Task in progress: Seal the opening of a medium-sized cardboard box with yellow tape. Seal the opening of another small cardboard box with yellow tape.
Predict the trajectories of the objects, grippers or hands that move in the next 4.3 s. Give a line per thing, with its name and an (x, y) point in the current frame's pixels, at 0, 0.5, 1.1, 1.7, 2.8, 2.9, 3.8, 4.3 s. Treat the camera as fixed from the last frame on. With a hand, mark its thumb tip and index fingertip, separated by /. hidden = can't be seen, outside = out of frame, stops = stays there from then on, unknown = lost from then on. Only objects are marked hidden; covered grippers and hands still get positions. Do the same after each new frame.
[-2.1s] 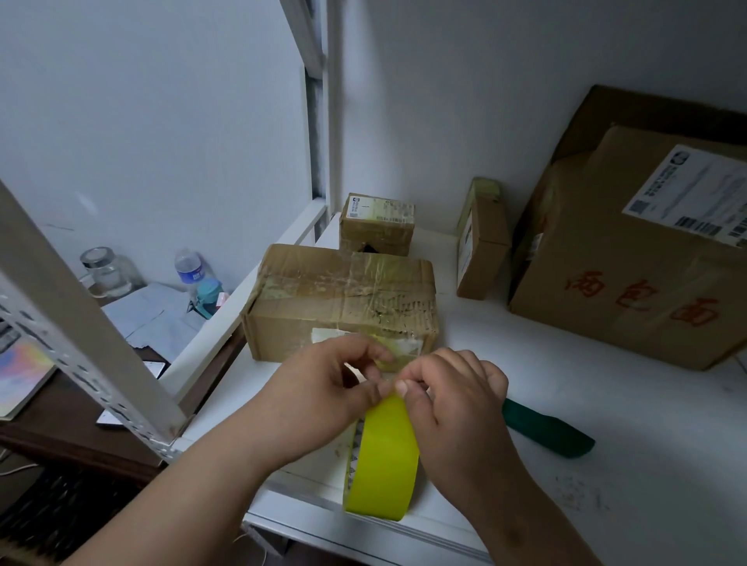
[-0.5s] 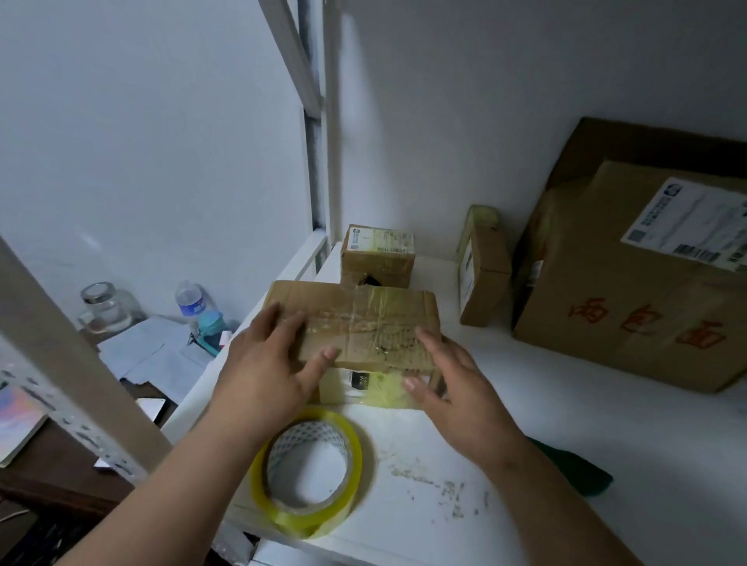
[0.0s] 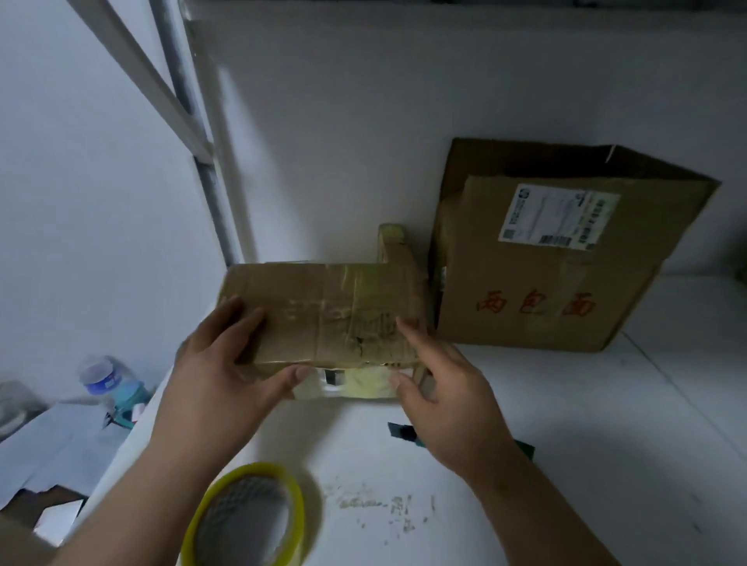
medium taped cardboard box: (323, 327) outside outside outside outside outside hidden hidden
left hand: (304, 370)/(263, 312) (691, 385)/(683, 340) outside outside outside outside (375, 430)/(366, 418) (227, 380)/(228, 370)
right hand: (393, 373)/(399, 314) outside outside outside outside outside (454, 437)/(435, 428) (314, 391)/(309, 363)

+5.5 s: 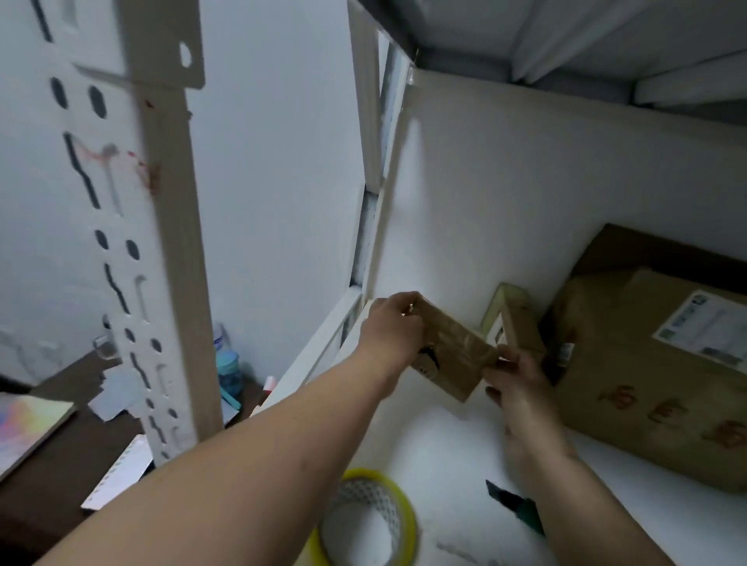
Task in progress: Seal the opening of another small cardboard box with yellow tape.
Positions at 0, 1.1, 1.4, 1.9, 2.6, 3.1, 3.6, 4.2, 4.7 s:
yellow tape roll: (364, 523) (364, 523) (364, 523) (364, 523) (364, 523) (364, 523) (357, 521) outside outside
small cardboard box with a hole: (449, 348) outside outside (515, 549) (512, 543) (512, 553) stops
left hand: (413, 324)/(426, 294) (489, 514)/(496, 477) (482, 498)/(490, 468) (471, 495)/(480, 443) outside/(467, 442) (351, 490)/(352, 435) (336, 465)/(357, 461) (460, 506)/(475, 487) (459, 425)/(481, 413)
right hand: (480, 370)/(487, 346) outside outside/(614, 563) (551, 553)/(571, 514) outside/(580, 481) (517, 539)/(502, 510) outside/(365, 515) outside outside

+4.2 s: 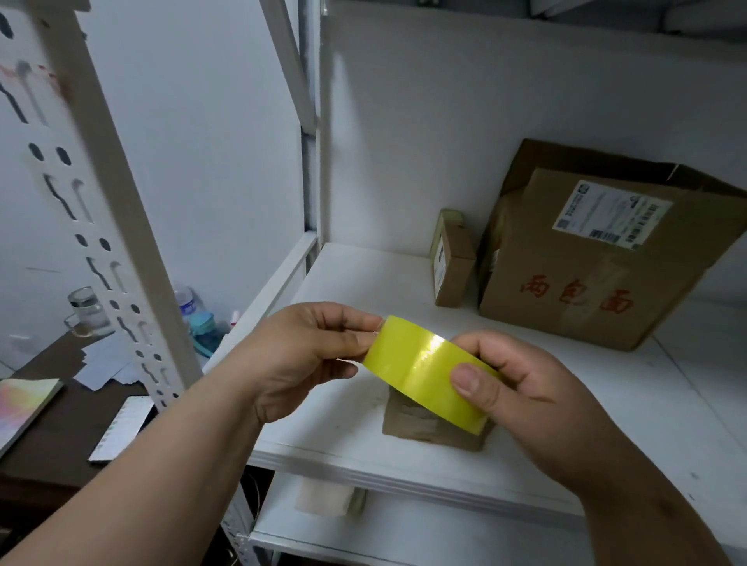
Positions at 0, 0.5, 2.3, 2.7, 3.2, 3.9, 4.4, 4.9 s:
yellow tape roll: (430, 373) (539, 391) (449, 504) (440, 510) (434, 521) (434, 524) (438, 528) (438, 530)
small cardboard box with a hole: (430, 418) (430, 418) (430, 418) (430, 418) (430, 418) (430, 418) (450, 398) (451, 398)
left hand: (374, 345)/(386, 333) (373, 294)/(386, 280) (431, 322)/(448, 315) (424, 343)/(438, 335) (424, 346)/(441, 359) (446, 346)/(440, 346) (457, 403)/(450, 346) (453, 414)/(446, 341)
right hand: (450, 377)/(434, 380) (544, 378)/(536, 377) (492, 497)/(470, 492) (448, 504)/(437, 510) (439, 479)/(438, 506) (439, 503)/(433, 503) (435, 503)/(437, 504) (444, 480)/(452, 506)

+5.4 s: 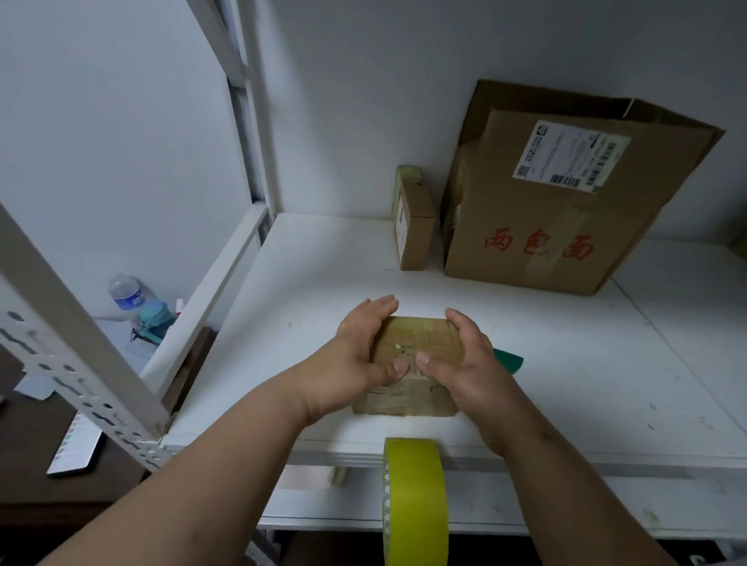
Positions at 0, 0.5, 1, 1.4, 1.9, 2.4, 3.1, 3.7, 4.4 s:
yellow tape roll: (416, 502) (416, 502) (416, 502) (416, 502) (416, 502) (412, 456) (378, 360) (397, 481) (402, 438)
small cardboard box with a hole: (407, 365) (407, 365) (406, 366) (407, 364) (406, 360) (384, 357) (334, 378) (360, 358) (356, 370)
left hand: (408, 364)/(397, 301) (403, 332)/(385, 317) (397, 310)/(386, 329) (396, 303)/(381, 324) (395, 377)/(369, 305) (367, 326)/(349, 304) (336, 395)/(377, 330) (343, 397)/(346, 306) (337, 383)/(352, 326)
right hand: (417, 349)/(442, 305) (407, 316)/(423, 324) (427, 311)/(425, 327) (413, 362)/(435, 303) (477, 397)/(485, 369) (415, 527)/(401, 455) (389, 375)/(367, 372) (410, 519)/(387, 446) (404, 514)/(382, 432)

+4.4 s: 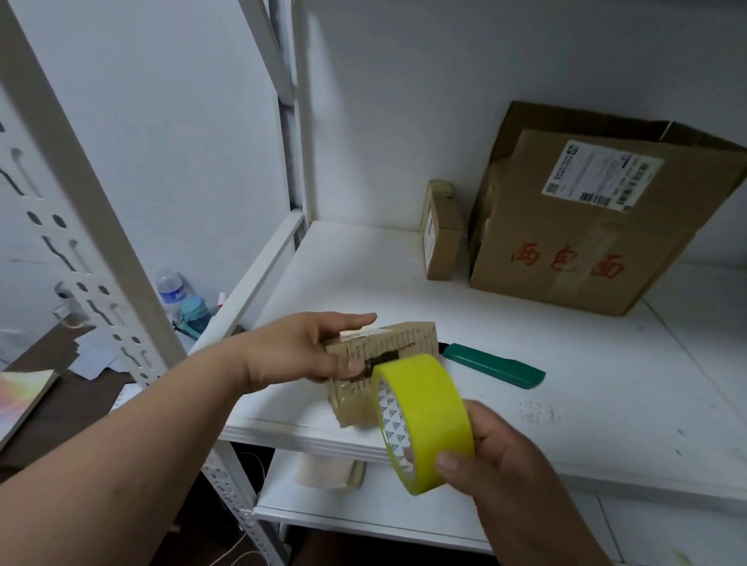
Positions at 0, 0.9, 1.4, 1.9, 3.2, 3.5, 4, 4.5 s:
yellow tape roll: (421, 422) (392, 381) (394, 422) (390, 410) (390, 410) (390, 410) (395, 406) (393, 344)
small cardboard box with a hole: (379, 368) (362, 337) (377, 337) (370, 340) (371, 341) (373, 333) (372, 334) (340, 361)
left hand: (363, 375)/(378, 325) (355, 364)/(343, 293) (356, 357)/(371, 302) (352, 343)/(361, 288) (348, 310)/(336, 282) (360, 348)/(352, 300) (351, 341)/(353, 298) (334, 331)/(347, 303)
right hand: (421, 487)/(403, 421) (393, 373)/(379, 371) (397, 411)/(382, 416) (382, 307)/(406, 279) (363, 322)/(363, 294) (415, 289)/(412, 284) (404, 468)/(391, 411) (417, 358)/(392, 364)

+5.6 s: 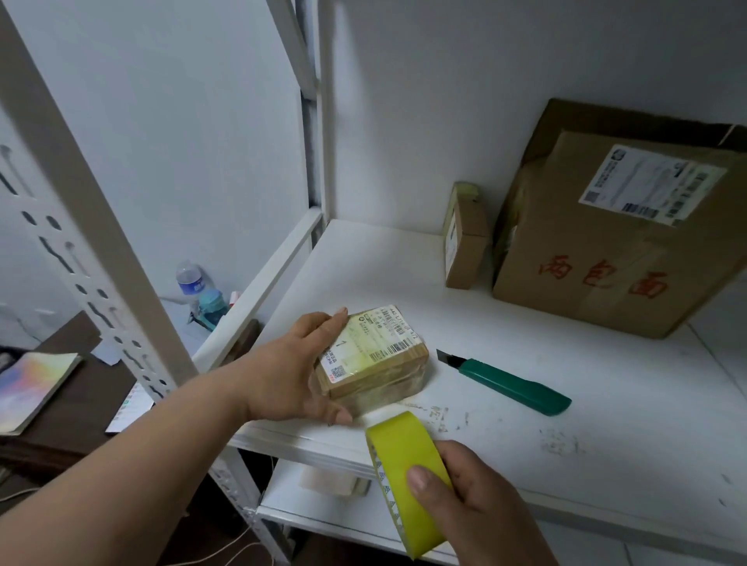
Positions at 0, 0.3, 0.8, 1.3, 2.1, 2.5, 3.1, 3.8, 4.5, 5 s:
yellow tape roll: (409, 481) (403, 448) (388, 373) (377, 341) (395, 418) (397, 423) (408, 405) (401, 377) (401, 433) (394, 410)
small cardboard box with a hole: (371, 358) (378, 366) (351, 349) (336, 322) (362, 331) (367, 333) (374, 338) (354, 341) (358, 345) (352, 339)
left hand: (355, 420)/(343, 304) (353, 371)/(355, 330) (347, 408)/(342, 298) (343, 370)/(330, 288) (329, 364)/(344, 299) (331, 357)/(368, 312) (343, 346)/(368, 290) (349, 407)/(352, 303) (345, 384)/(336, 307) (330, 363)/(322, 302)
right hand: (416, 469)/(410, 442) (414, 478)/(391, 436) (390, 334)/(372, 353) (385, 373)/(367, 347) (400, 406)/(394, 421) (412, 415)/(392, 413) (419, 450)/(401, 387) (420, 393)/(403, 382) (418, 400)/(421, 447) (422, 393)/(396, 392)

